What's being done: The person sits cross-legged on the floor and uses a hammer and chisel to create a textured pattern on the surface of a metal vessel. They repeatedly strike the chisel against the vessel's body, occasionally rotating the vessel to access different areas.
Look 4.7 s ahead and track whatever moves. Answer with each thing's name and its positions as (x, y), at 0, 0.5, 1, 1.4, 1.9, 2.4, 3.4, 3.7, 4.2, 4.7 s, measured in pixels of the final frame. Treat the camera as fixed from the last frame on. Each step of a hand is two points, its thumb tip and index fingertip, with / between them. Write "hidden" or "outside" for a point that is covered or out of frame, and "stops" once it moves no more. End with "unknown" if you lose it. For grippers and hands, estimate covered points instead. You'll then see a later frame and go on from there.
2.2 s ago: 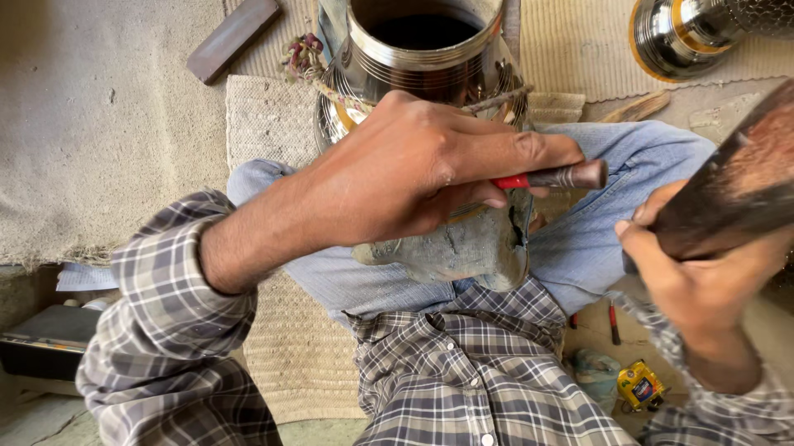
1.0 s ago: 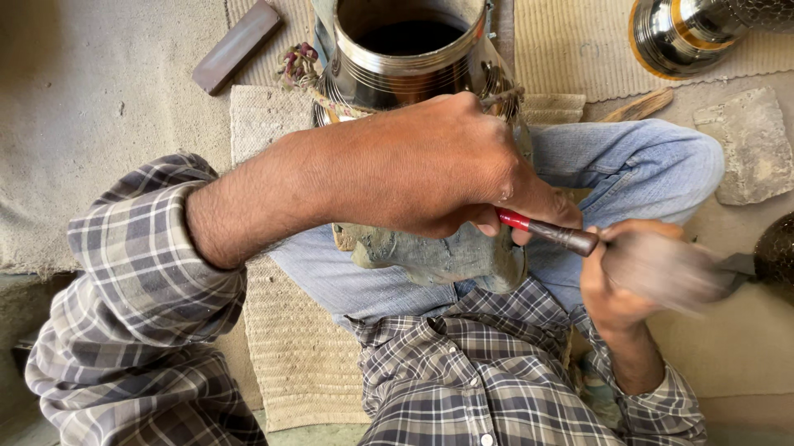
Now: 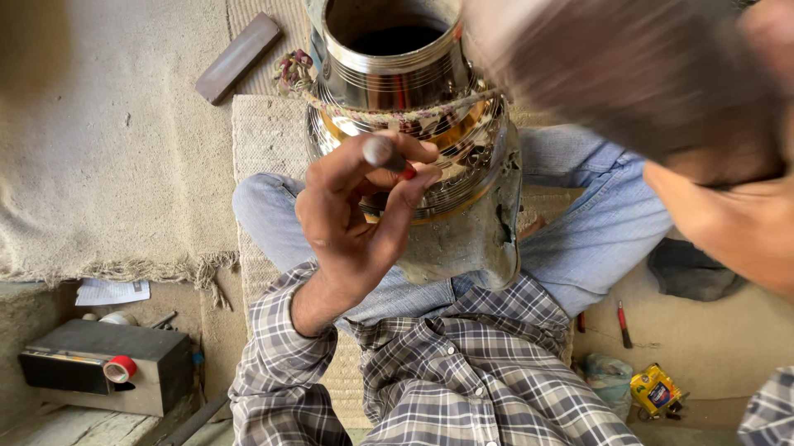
metal chisel with red tape: (399, 166) (449, 166) (510, 191) (515, 192) (509, 187) (500, 185) (327, 141) (387, 141) (397, 158) (445, 203)
dark wooden mallet stick: (645, 81) (696, 76) (705, 191) (630, 198) (635, 203) (669, 200) (757, 22) (716, 32) (646, 135) (688, 237)
left hand: (422, 169)/(381, 133) (441, 176)/(448, 138) (445, 204)/(522, 160) (480, 193)/(554, 173) (475, 192)/(548, 149) (476, 195)/(529, 154) (347, 164)/(293, 103) (391, 160)/(372, 109) (406, 182)/(397, 124) (410, 197)/(484, 184)
right hand: (653, 168)/(635, 111) (678, 151)/(658, 105) (651, 210)/(686, 174) (603, 234)/(669, 177) (633, 207)/(696, 178) (641, 213)/(679, 199) (680, 99)/(715, 49) (700, 109)/(725, 77) (678, 189)/(701, 176) (591, 210)/(623, 197)

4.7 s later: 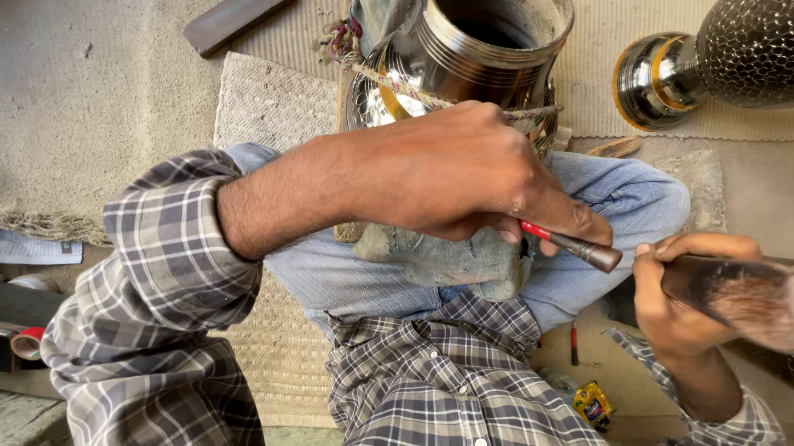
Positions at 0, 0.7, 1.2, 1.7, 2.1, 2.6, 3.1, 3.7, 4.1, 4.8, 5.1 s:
metal chisel with red tape: (551, 237) (511, 133) (499, 137) (508, 124) (480, 158) hidden hidden hidden hidden (518, 166) (547, 207)
dark wooden mallet stick: (734, 292) (757, 188) (661, 91) (665, 55) (530, 44) (542, 140) (597, 124) (608, 130) (610, 152) (745, 115) (691, 173)
left hand: (502, 223)/(608, 227) (504, 169)/(534, 92) (467, 156)/(508, 103) (503, 139)/(511, 94) (495, 158)/(483, 127) (473, 173)/(417, 137) (504, 169)/(529, 150) (484, 184)/(440, 129) (496, 180)/(493, 147) (522, 180)/(533, 149) (523, 212)/(551, 194)
right hand: (635, 252)/(677, 247) (696, 215)/(731, 196) (690, 155)/(685, 132) (720, 135)/(707, 94) (746, 141)/(716, 89) (704, 159)/(647, 112) (760, 159)/(701, 87) (766, 145)/(720, 72) (752, 154)/(731, 87) (709, 161)/(701, 102) (722, 226)/(714, 206)

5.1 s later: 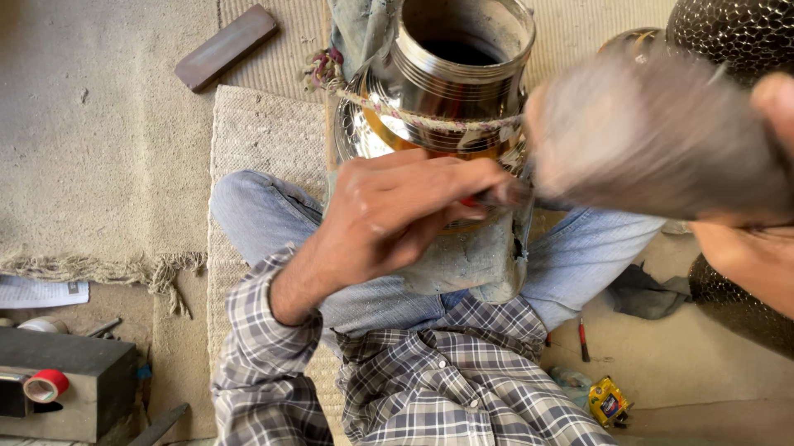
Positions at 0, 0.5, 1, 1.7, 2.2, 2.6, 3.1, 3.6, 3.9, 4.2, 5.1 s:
metal chisel with red tape: (486, 197) (458, 211) (402, 194) (370, 163) (487, 153) (488, 160) (496, 193) (488, 202) (484, 182) (464, 139) (394, 130)
dark wooden mallet stick: (664, 142) (648, 183) (617, 140) (635, 95) (637, 238) (652, 258) (663, 226) (649, 265) (670, 200) (629, 151) (526, 44)
left hand: (462, 207)/(485, 180) (463, 224)/(482, 190) (393, 212)/(390, 179) (405, 167)/(402, 146) (469, 179)/(515, 118) (472, 190)/(529, 120) (468, 217)/(545, 180) (463, 217)/(541, 198) (461, 195)/(531, 158) (452, 154)/(498, 105) (405, 149)/(384, 92)
right hand: (707, 201)/(694, 179) (658, 214)/(669, 192) (645, 182)/(639, 148) (583, 181)/(619, 114) (568, 233)/(678, 173) (633, 234)/(670, 220) (582, 229)/(687, 207) (584, 220)/(614, 216) (607, 210)/(642, 193) (636, 196)/(648, 180) (591, 110)/(565, 51)

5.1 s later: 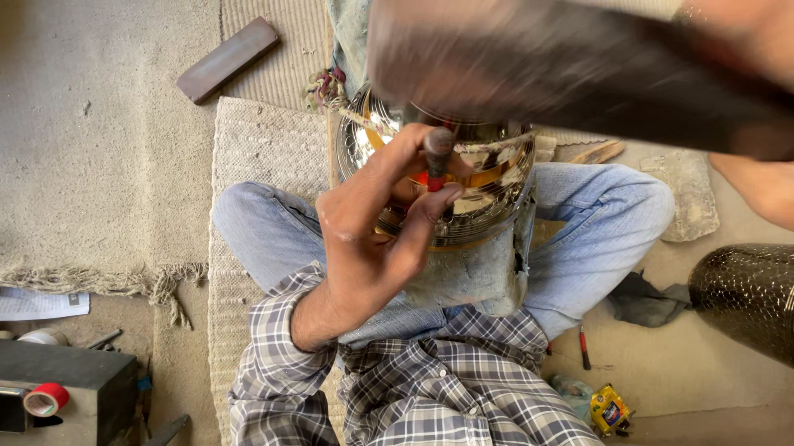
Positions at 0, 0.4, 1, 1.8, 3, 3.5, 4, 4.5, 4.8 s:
metal chisel with red tape: (435, 171) (481, 174) (518, 207) (522, 274) (474, 220) (462, 226) (449, 233) (384, 203) (342, 184)
dark wooden mallet stick: (583, 72) (751, 107) (729, 182) (639, 296) (740, 165) (500, 194) (590, 149) (617, 229) (712, 251)
left hand: (444, 191)/(427, 131) (478, 197)/(481, 131) (492, 219)/(542, 175) (498, 284)/(567, 277) (458, 224)/(480, 199) (421, 232)/(406, 226) (454, 234)/(456, 212) (441, 258)/(515, 244) (362, 184)/(362, 146)
right hand: (659, 147)/(634, 82) (672, 181)/(699, 178) (655, 236)/(693, 219) (603, 272)/(641, 278) (691, 208)/(695, 194) (643, 181)/(564, 133) (712, 180)/(661, 139) (661, 248)/(676, 233) (608, 259)/(629, 258)

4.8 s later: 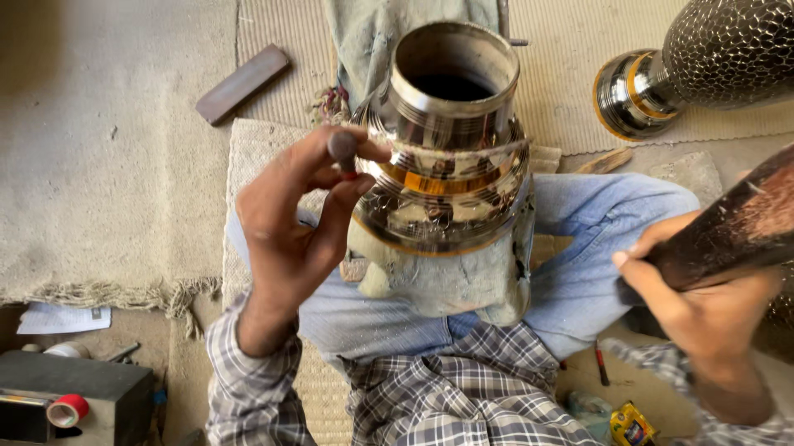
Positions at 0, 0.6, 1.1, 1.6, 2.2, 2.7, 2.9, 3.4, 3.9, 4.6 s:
metal chisel with red tape: (346, 164) (394, 214) (276, 197) (336, 135) (396, 101) (408, 96) (410, 95) hidden hidden (466, 120)
dark wooden mallet stick: (726, 233) (564, 156) (669, 172) (656, 225) (710, 127) (611, 49) (610, 17) (533, 74) (571, 101) (598, 132)
shiny open-mouthed metal vessel with orange bands: (444, 151) (423, 160) (433, 123) stops
left hand: (366, 166)/(364, 125) (341, 218)/(375, 190) (302, 195)/(284, 174) (363, 141)/(324, 87) (412, 108)/(383, 40) (418, 106)/(417, 40) (419, 108)/(419, 52) (410, 120)/(407, 99) (394, 132)/(417, 119) (444, 132)/(485, 100)
right hand: (617, 247)/(640, 244) (502, 242)/(511, 199) (567, 225)/(610, 176) (579, 246)/(616, 224) (609, 188)/(716, 94) (647, 134)/(748, 10) (650, 135)/outside (680, 109)/(679, 12) (680, 136)/(726, 29) (648, 163)/(736, 81)

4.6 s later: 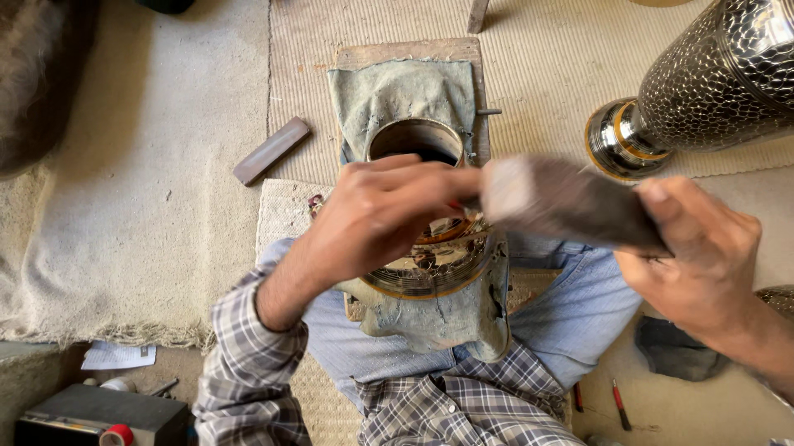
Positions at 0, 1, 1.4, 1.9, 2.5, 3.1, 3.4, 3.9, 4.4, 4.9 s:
metal chisel with red tape: (465, 203) (440, 197) (430, 195) (459, 204) (436, 196) (407, 186) (397, 197) hidden hidden hidden
dark wooden mallet stick: (577, 204) (507, 171) (592, 128) (604, 166) (560, 201) (682, 149) (572, 146) (435, 142) (466, 172) (410, 199)
left hand: (450, 210)/(477, 193) (409, 208)/(401, 197) (440, 199)/(439, 179) (431, 210)/(450, 180) (437, 218)/(473, 192) (421, 190)/(412, 158) (422, 195)/(406, 175) (382, 221)/(387, 208) (385, 214)/(335, 204) (390, 237)/(340, 215)
right hand: (629, 224)/(663, 179) (635, 194)/(581, 111) (632, 206)/(648, 112) (633, 201)/(638, 151) (633, 220)/(643, 195) (609, 229)/(669, 159) (647, 167)/(763, 46) (614, 182)/(563, 132) (625, 172)/(512, 138) (627, 178)/(513, 168)

